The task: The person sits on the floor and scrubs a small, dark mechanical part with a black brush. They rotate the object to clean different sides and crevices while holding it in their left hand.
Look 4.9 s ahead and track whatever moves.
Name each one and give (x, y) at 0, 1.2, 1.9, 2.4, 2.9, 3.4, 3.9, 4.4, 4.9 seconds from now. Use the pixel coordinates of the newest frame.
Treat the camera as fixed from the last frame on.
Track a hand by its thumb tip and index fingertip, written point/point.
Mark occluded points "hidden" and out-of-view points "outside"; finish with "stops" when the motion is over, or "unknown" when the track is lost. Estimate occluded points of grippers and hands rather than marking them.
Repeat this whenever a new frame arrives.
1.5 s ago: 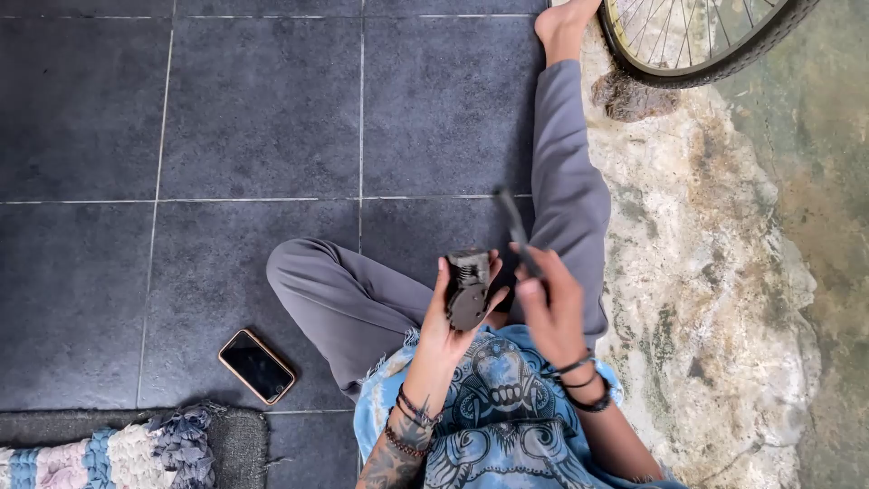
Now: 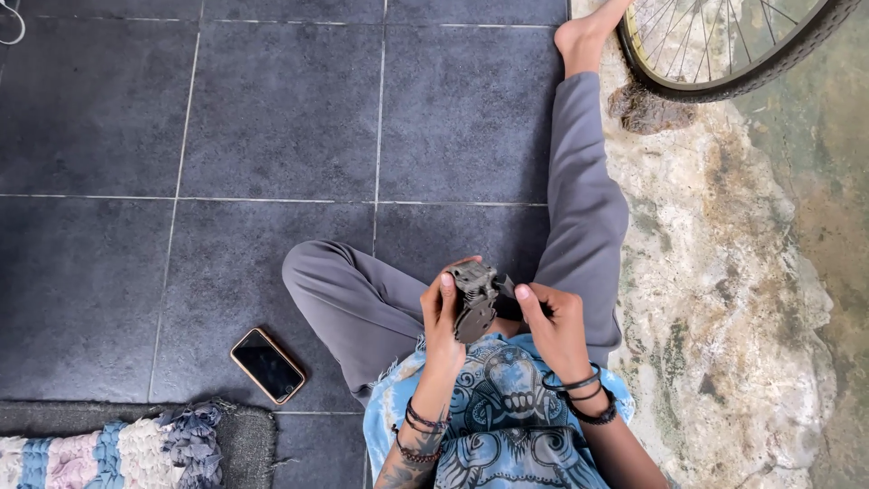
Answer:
gray metal brake caliper: (474, 299) (466, 289) (482, 299) (495, 300) (479, 284) (472, 290) (469, 291) (472, 293) (463, 290)
black cleaning brush: (530, 306) (561, 295) (585, 284) (558, 306) (533, 316) stops
left hand: (442, 274)/(482, 271) (439, 279)/(458, 257) (471, 286)/(470, 259) (490, 285)/(491, 262) (479, 284)/(465, 249) (494, 300)/(464, 263) (495, 301)/(461, 268) (500, 302)/(464, 270) (486, 298)/(452, 263)
right hand: (524, 280)/(532, 327) (553, 291)/(553, 289) (557, 282)/(571, 281) (535, 307)/(550, 298) (528, 315)/(529, 325) (522, 314)/(524, 320) (516, 316)/(517, 323) stops

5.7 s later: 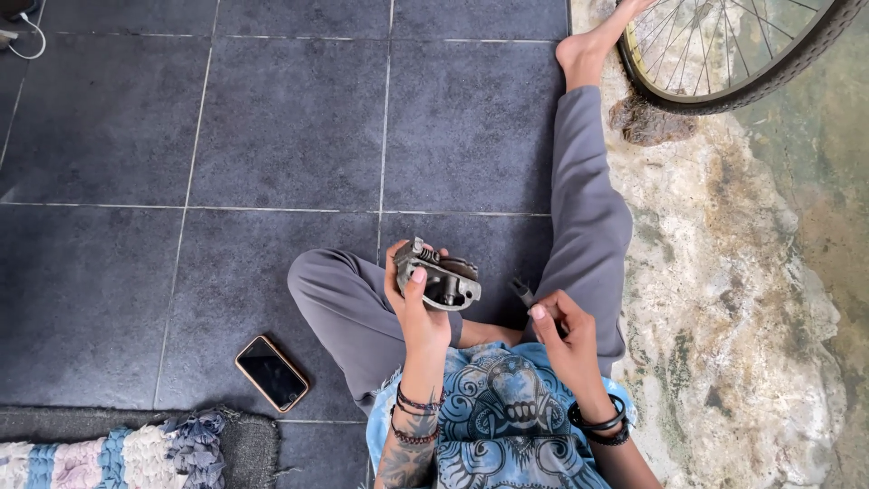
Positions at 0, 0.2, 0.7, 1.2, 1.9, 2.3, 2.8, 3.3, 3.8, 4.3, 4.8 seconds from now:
gray metal brake caliper: (437, 277) (447, 289) (448, 297) (446, 303) (465, 299) (468, 304) (450, 274) (462, 266) (475, 278) (480, 284) (461, 274)
black cleaning brush: (539, 310) (529, 326) (521, 328) (534, 304) (521, 337) (530, 327) (553, 298) (550, 297) (519, 322) (521, 316) (542, 298)
left hand: (418, 266)/(410, 248) (390, 276)/(428, 257) (395, 288)/(438, 270) (394, 295)/(438, 278) (427, 283)/(463, 273) (445, 294)/(482, 290) (391, 244)/(423, 244) (429, 247)/(465, 230) (473, 270)/(481, 248) (478, 266)/(487, 256) (446, 251)/(459, 233)
right hand: (539, 303)/(530, 320) (519, 311)/(519, 331) (498, 323)/(509, 339) (521, 299)/(532, 311) (500, 331)/(512, 340) (506, 318)/(519, 331) (555, 288)/(547, 299) (559, 318)/(564, 287) (512, 326)/(501, 307) (525, 313)/(508, 306) (547, 314)/(541, 290)

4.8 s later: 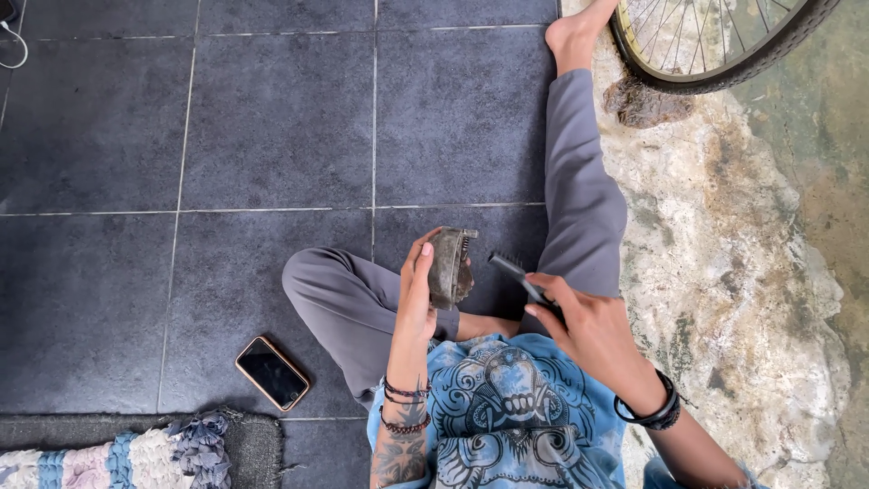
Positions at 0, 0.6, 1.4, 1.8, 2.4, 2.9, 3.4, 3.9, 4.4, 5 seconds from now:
gray metal brake caliper: (449, 268) (466, 278) (462, 277) (464, 284) (442, 273) (461, 267) (455, 268) (462, 275) (453, 282) (470, 269)
black cleaning brush: (531, 288) (496, 283) (489, 279) (496, 281) (505, 289) (543, 296) (542, 290) (533, 298) (543, 283) (560, 284)
left hand: (432, 246)/(445, 226) (460, 262)/(469, 240) (446, 258)/(461, 239) (451, 263)/(468, 248) (418, 252)/(439, 232) (449, 265)/(454, 249) (440, 262)/(445, 241) (465, 279)/(456, 249) (454, 286)/(445, 246) (451, 282)/(435, 242)
right hand: (537, 303)/(530, 280) (506, 286)/(502, 295) (501, 284)/(494, 287) (504, 285)/(503, 291) (517, 292)/(513, 286) (540, 287)/(523, 286) (496, 307)/(526, 289) (494, 314)/(517, 299) (514, 290)/(534, 281) (517, 294)/(545, 281)

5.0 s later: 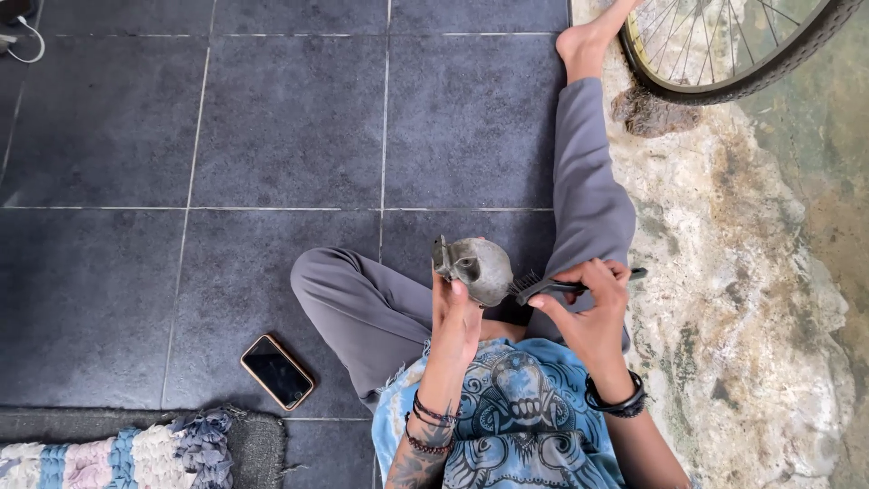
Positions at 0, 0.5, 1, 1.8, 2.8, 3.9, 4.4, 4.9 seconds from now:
gray metal brake caliper: (475, 269) (474, 267) (474, 274) (468, 294) (470, 286) (471, 293) (478, 303) (468, 288)
black cleaning brush: (566, 285) (553, 297) (557, 292) (527, 313) (527, 310) (537, 301) (544, 284) (531, 306)
left hand: (456, 282)/(441, 242) (464, 284)/(436, 253) (459, 293)/(459, 248) (497, 330)/(467, 270) (494, 313)/(474, 250) (481, 324)/(473, 258) (487, 347)/(476, 263) (482, 321)/(465, 247)
right hand: (523, 295)/(550, 281) (499, 321)/(536, 293) (509, 316)/(543, 290) (518, 307)/(520, 315) (511, 308)/(515, 310) (514, 304)/(525, 298) (518, 289)/(534, 290) (511, 313)/(523, 310)

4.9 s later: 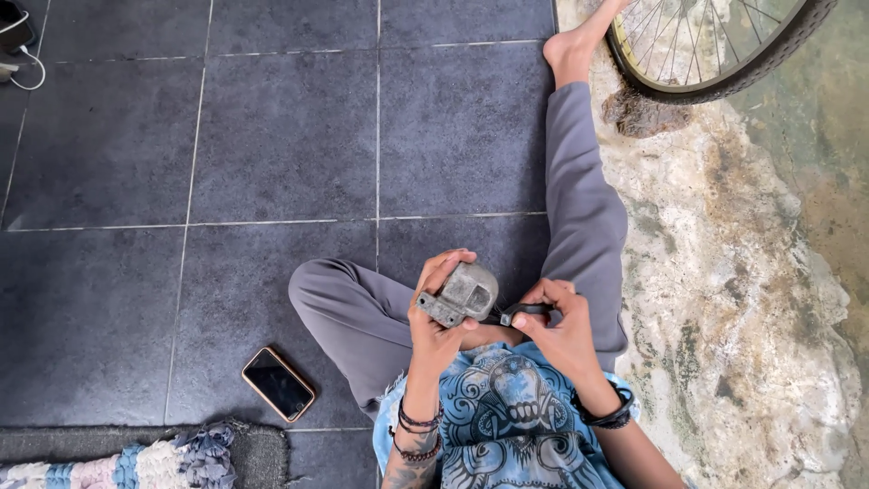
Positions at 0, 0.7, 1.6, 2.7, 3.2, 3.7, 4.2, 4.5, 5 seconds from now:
gray metal brake caliper: (462, 293) (487, 294) (472, 287) (493, 331) (502, 336) (465, 299) (473, 285) (460, 278) (455, 272)
black cleaning brush: (528, 310) (539, 306) (558, 294) (558, 279) (560, 297) (548, 280) (530, 312) (537, 296) (536, 290)
left hand: (476, 326)/(458, 253) (480, 293)/(498, 260) (473, 318)/(446, 240) (519, 357)/(506, 276) (536, 365)/(525, 268) (462, 322)/(450, 234) (446, 265)/(464, 233) (457, 264)/(445, 239) (437, 252)/(447, 235)
right hand: (508, 317)/(520, 314) (515, 316)/(531, 312) (539, 298)/(549, 298) (508, 343)/(539, 283) (502, 381)/(530, 311) (543, 267)/(536, 281) (521, 314)/(516, 308) (506, 305)/(522, 289) (512, 300)/(526, 286)

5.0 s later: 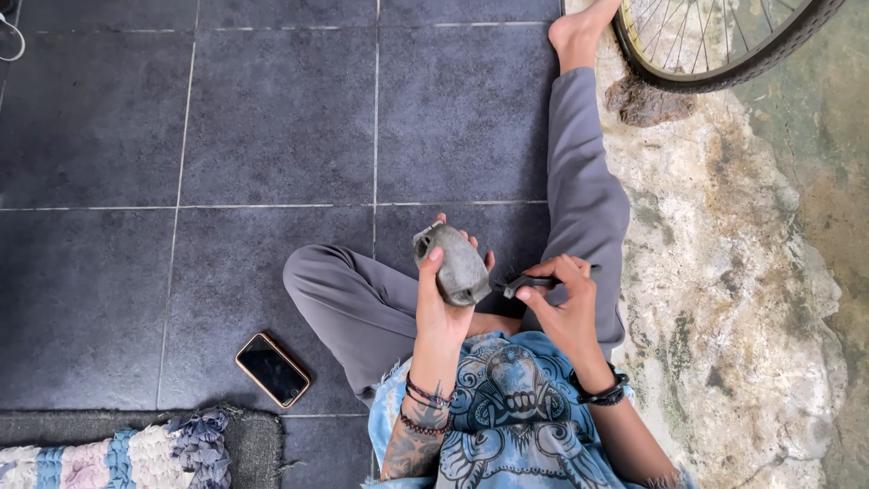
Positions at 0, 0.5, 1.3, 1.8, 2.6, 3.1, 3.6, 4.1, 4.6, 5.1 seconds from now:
gray metal brake caliper: (454, 264) (456, 267) (460, 277) (464, 278) (454, 276) (454, 279) (452, 276) (452, 277) stops
black cleaning brush: (535, 283) (525, 300) (535, 293) (518, 292) (510, 303) (511, 300) (513, 318) (512, 317) (501, 312) (510, 305)
left hand: (435, 243)/(446, 226) (425, 241)/(451, 243) (431, 257)/(441, 227) (449, 264)/(450, 227) (439, 269)/(439, 227) (440, 274)/(440, 229) (436, 271)/(436, 225) (439, 272)/(436, 227) (422, 267)/(437, 235) (430, 272)/(433, 233)
right hand: (511, 292)/(525, 278) (479, 324)/(505, 293) (498, 313)/(518, 290) (529, 294)/(522, 264) (507, 310)/(506, 276) (507, 308)/(507, 274) (508, 320)/(505, 287) (507, 323)/(507, 292) (501, 321)/(495, 286) (508, 315)/(502, 279)

